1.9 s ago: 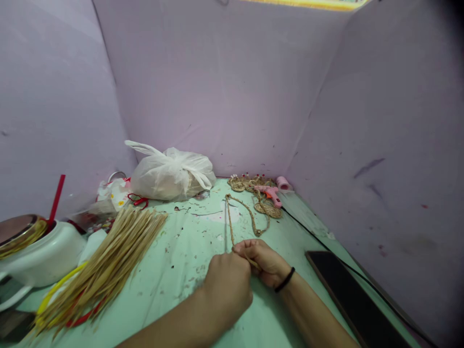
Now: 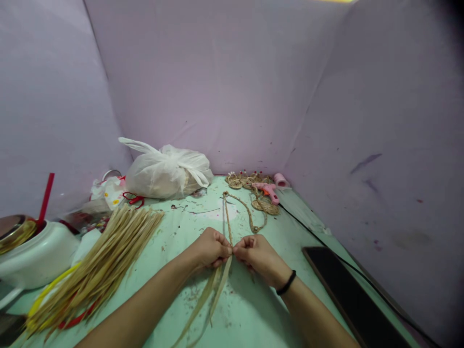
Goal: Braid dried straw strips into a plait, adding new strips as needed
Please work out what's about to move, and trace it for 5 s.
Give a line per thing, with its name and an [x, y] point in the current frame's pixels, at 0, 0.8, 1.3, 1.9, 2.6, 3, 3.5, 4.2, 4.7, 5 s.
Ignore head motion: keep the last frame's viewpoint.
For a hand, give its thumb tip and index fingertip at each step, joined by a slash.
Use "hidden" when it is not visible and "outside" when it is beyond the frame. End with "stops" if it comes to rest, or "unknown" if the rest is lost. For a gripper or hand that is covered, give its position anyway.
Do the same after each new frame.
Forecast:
right hand: [235, 255]/[236, 256] [234, 256]/[233, 256] [232, 255]/[232, 254] [233, 257]/[233, 261] [237, 251]/[239, 257] [231, 257]/[232, 262] stops

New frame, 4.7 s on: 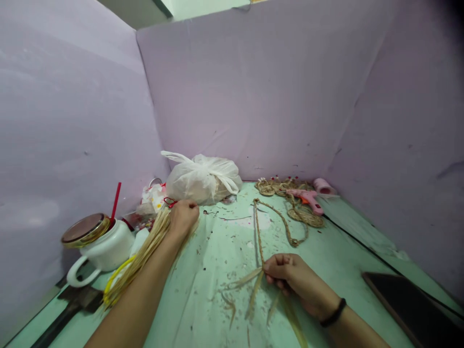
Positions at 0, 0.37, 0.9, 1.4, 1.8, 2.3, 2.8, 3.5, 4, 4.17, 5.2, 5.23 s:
dried straw strip: hidden hidden hidden hidden hidden hidden hidden [194, 232] [206, 241] [216, 268] [236, 310] [235, 310]
long dried straw strip: hidden hidden hidden hidden hidden [173, 232] [201, 250] stops
left hand: [195, 208]/[197, 208] [183, 196]/[184, 198] [188, 220]/[186, 222] [189, 220]/[189, 222] [201, 220]/[201, 222] [196, 205]/[192, 206] [203, 226]/[202, 226] [187, 238]/[189, 241] [204, 237]/[204, 241] [204, 267]/[203, 272] [255, 274]/[256, 281] [255, 274]/[256, 280]

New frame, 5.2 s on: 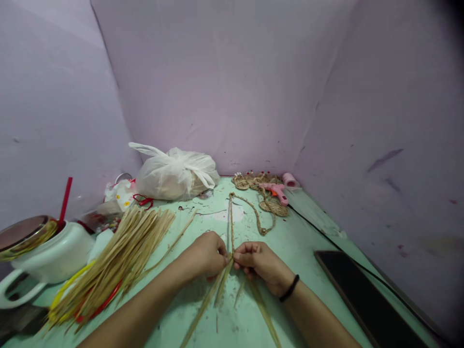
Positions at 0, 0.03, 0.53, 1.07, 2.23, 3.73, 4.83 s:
dried straw strip: [206, 302] [205, 302] [208, 312] [229, 311] hidden hidden hidden
left hand: [226, 265]/[226, 271] [226, 265]/[227, 270] [231, 263]/[231, 270] [228, 266]/[228, 274] [239, 259]/[235, 269] [235, 263]/[237, 265] [233, 262]/[234, 263]
right hand: [233, 257]/[235, 259] [233, 257]/[235, 260] [233, 259]/[236, 263] [236, 260]/[236, 261] [234, 259]/[237, 263] [246, 261]/[246, 270] [238, 262]/[240, 265]

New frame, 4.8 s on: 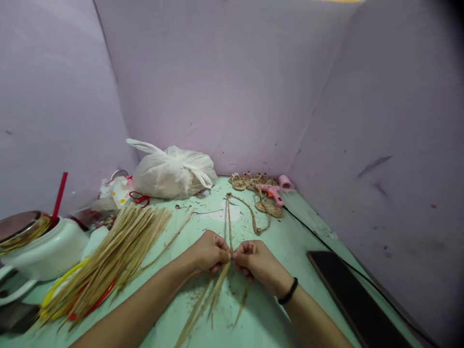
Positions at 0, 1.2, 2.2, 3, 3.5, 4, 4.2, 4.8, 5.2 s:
left hand: [229, 260]/[230, 261] [240, 278]/[235, 286] [228, 266]/[222, 268] [229, 264]/[226, 267] [225, 264]/[229, 271] [220, 267]/[225, 276] [218, 265]/[217, 275] [224, 251]/[225, 256] [226, 266]/[225, 271]
right hand: [234, 260]/[236, 263] [230, 259]/[234, 260] [234, 273]/[232, 281] [229, 256]/[229, 261] [227, 259]/[230, 263] [229, 263]/[230, 265] stops

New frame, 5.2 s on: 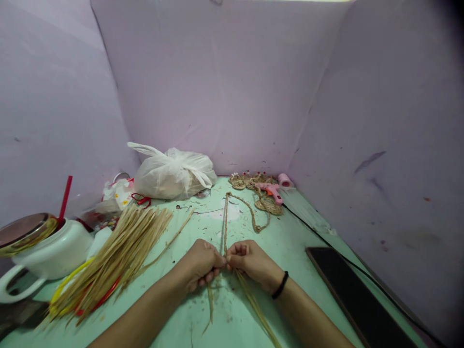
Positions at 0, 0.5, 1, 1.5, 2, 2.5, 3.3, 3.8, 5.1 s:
long dried straw strip: [168, 246] [168, 246] [168, 246] [168, 246] [168, 246] [167, 243] [176, 277] [182, 276] [183, 279]
left hand: [226, 263]/[225, 267] [224, 267]/[220, 269] [227, 262]/[225, 264] [226, 262]/[226, 264] [220, 265]/[218, 273] [186, 224]/[184, 225] [193, 265]/[198, 270] [214, 265]/[217, 267] [198, 233]/[199, 236]
right hand: [228, 263]/[228, 265] [235, 268]/[234, 280] [233, 276]/[230, 285] [226, 259]/[228, 264] [227, 261]/[229, 264] [226, 263]/[225, 265] stops

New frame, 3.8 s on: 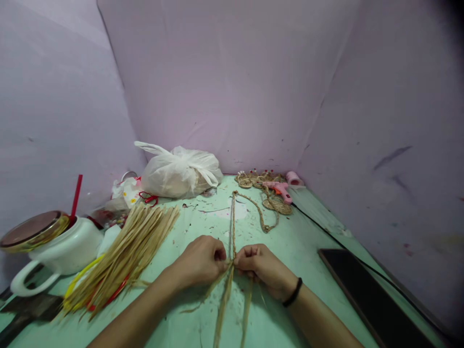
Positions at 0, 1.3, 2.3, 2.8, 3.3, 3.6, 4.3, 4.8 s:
long dried straw strip: [190, 276] [191, 279] [204, 279] [192, 305] [198, 304] [211, 304] [248, 314] [261, 314]
pale flat straw strip: hidden [178, 249] [134, 232] stops
left hand: [222, 265]/[225, 267] [205, 232]/[206, 235] [221, 263]/[221, 266] [225, 267]/[227, 271] [227, 267]/[231, 276] [227, 266]/[227, 269] [239, 267]/[234, 267] [236, 271]/[233, 270]

